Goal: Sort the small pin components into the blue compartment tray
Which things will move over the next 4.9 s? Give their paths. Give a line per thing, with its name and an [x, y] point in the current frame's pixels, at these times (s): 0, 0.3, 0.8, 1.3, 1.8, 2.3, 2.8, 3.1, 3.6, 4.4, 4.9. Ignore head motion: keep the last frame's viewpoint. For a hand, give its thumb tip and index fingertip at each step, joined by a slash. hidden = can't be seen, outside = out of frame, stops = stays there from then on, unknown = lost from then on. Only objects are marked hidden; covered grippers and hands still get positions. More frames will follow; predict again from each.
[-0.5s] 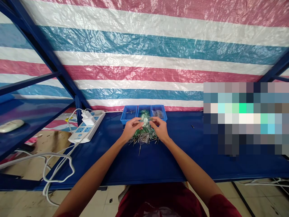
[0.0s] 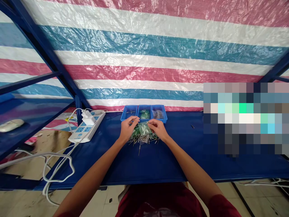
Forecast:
small clear bag of green parts: [144, 128] [144, 136] hidden hidden hidden hidden hidden hidden hidden hidden hidden
thin metal pin: [140, 149] [140, 149] [140, 149] [139, 150] [142, 137] [145, 124] [146, 124] [146, 123] [146, 123] [146, 123] [143, 126]
left hand: [139, 119]/[139, 119] [135, 117]/[137, 119] [134, 117]/[136, 118] [135, 118]/[136, 118] [136, 118]/[137, 118] [144, 125]/[145, 125] [143, 123]/[144, 125] [143, 123]/[143, 123] [143, 122]/[143, 122] stops
right hand: [148, 124]/[148, 125] [145, 133]/[147, 134] [151, 118]/[152, 116] [144, 150]/[139, 149] [143, 143]/[141, 144] [148, 125]/[147, 126] [149, 123]/[148, 124] [149, 122]/[148, 123] [149, 122]/[148, 124] [150, 123]/[147, 122] [145, 127]/[144, 129]

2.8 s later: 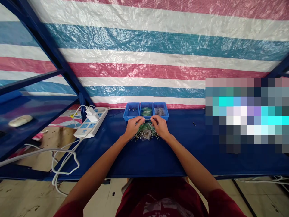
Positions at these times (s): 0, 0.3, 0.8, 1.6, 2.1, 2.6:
thin metal pin: [148, 120] [148, 119] [148, 119] [148, 120] [145, 122] [135, 112]
left hand: [145, 119]/[145, 121] [145, 119]/[145, 120] [146, 119]/[145, 119] [146, 120]/[146, 119] [145, 119]/[145, 118] [137, 113]/[138, 112]
right hand: [151, 119]/[150, 120] [151, 119]/[150, 120] [151, 119]/[149, 121] [151, 119]/[149, 118] [147, 123]/[146, 125] [152, 119]/[149, 119]

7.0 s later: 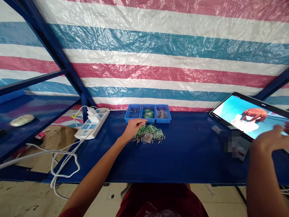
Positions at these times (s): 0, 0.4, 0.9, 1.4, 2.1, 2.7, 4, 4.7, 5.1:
thin metal pin: hidden hidden [146, 124] [148, 121] [149, 121] [150, 120] [150, 120] [149, 123] [137, 113]
left hand: [146, 122]/[148, 121] [148, 123]/[147, 112] [145, 120]/[144, 110] [146, 122]/[146, 122] [147, 122]/[147, 122] [147, 122]/[148, 122] [147, 122]/[148, 121] [147, 123]/[148, 122] [137, 113]/[136, 118]

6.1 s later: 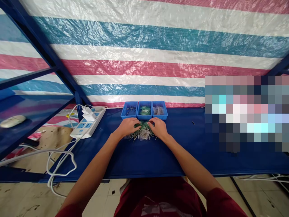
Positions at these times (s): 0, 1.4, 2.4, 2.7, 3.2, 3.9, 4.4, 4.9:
small clear bag of green parts: [144, 125] [142, 119] [146, 122] stops
left hand: [140, 126]/[140, 125] [138, 116]/[138, 117] [143, 120]/[145, 120] [145, 121]/[143, 122] [143, 118]/[143, 120] [143, 118]/[142, 113] [144, 120]/[143, 116] [146, 122]/[144, 123]
right hand: [148, 122]/[149, 123] [147, 120]/[146, 118] [150, 120]/[147, 120] [152, 120]/[146, 115] [150, 122]/[145, 121] [149, 122]/[145, 121] [153, 118]/[148, 113] [148, 120]/[147, 116]

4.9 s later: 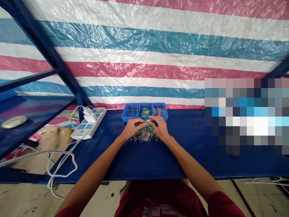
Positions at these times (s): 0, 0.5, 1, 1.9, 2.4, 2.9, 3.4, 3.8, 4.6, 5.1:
small clear bag of green parts: [147, 122] [145, 121] [145, 119] [144, 127] hidden hidden hidden hidden hidden hidden
left hand: [147, 123]/[145, 125] [143, 118]/[143, 114] [144, 120]/[143, 115] [136, 114]/[138, 117] [136, 115]/[137, 118] [145, 130]/[142, 130] [144, 133]/[142, 133] [142, 129]/[143, 130] [144, 122]/[144, 123] [144, 120]/[144, 121]
right hand: [149, 122]/[148, 118] [150, 122]/[147, 120] [151, 121]/[147, 116] [146, 127]/[148, 129] [151, 118]/[151, 116] [151, 129]/[151, 129] [150, 125]/[150, 126] [152, 121]/[151, 124] [150, 121]/[148, 124] [150, 121]/[148, 123]

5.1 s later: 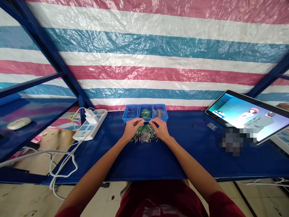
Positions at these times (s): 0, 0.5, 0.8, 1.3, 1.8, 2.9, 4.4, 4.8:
thin metal pin: [146, 122] [147, 121] [148, 120] [145, 124] [147, 123] [149, 120] [135, 111] hidden
left hand: [144, 121]/[144, 122] [145, 121]/[145, 120] [144, 121]/[146, 120] [144, 121]/[145, 117] [145, 123]/[146, 121] [145, 122]/[146, 122] [136, 112]/[136, 117] [142, 114]/[142, 114]

